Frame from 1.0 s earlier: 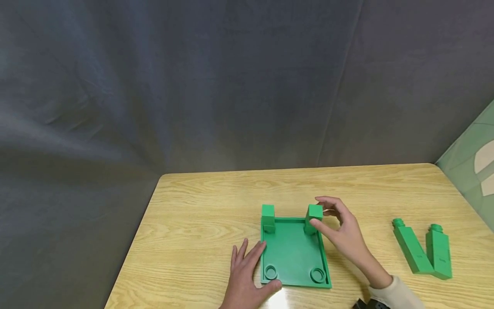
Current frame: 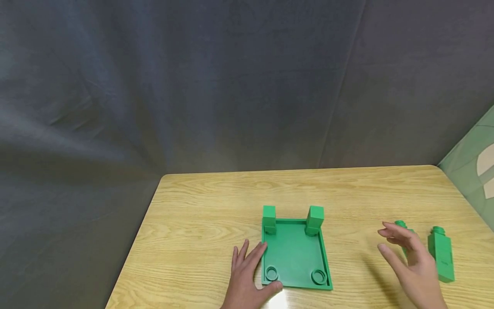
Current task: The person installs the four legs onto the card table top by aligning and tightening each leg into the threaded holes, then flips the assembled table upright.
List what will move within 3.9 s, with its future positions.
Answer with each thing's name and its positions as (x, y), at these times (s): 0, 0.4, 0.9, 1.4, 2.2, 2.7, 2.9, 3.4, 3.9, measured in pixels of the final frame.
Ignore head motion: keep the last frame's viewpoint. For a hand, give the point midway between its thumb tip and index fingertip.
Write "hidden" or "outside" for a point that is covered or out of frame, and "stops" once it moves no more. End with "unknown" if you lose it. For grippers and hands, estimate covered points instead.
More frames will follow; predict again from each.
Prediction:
right hand: (389, 234) (417, 238) (449, 237) (436, 244) (422, 250) (416, 250) stops

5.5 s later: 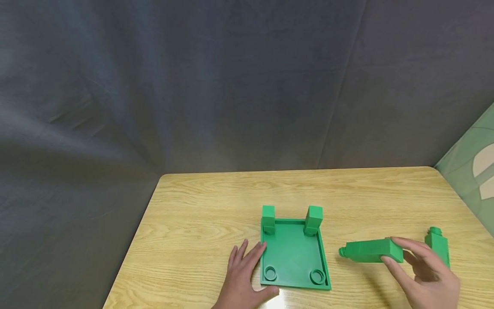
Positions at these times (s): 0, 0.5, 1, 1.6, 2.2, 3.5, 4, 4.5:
green table leg: (371, 251) (339, 254) (306, 260) (284, 260) (276, 265) (269, 265) stops
right hand: (395, 247) (356, 248) (318, 252) (292, 258) (280, 262) (273, 262) (275, 264) (273, 261)

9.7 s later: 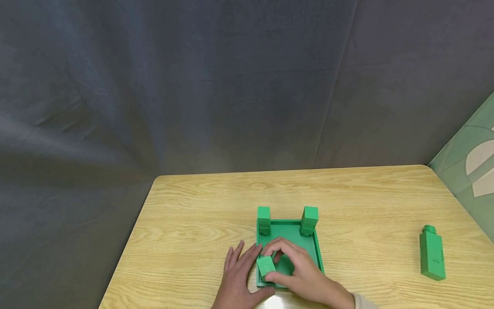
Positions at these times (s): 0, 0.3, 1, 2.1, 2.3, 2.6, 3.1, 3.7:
right hand: (270, 268) (271, 256) (269, 264) (294, 256) (316, 255) (347, 251) (383, 244) (426, 240)

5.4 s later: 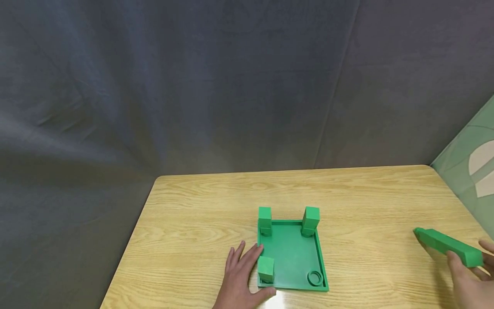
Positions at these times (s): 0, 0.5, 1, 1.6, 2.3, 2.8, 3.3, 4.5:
green table leg: hidden (444, 246) (409, 249) (361, 254) (333, 270) (326, 273) (321, 272) (320, 270)

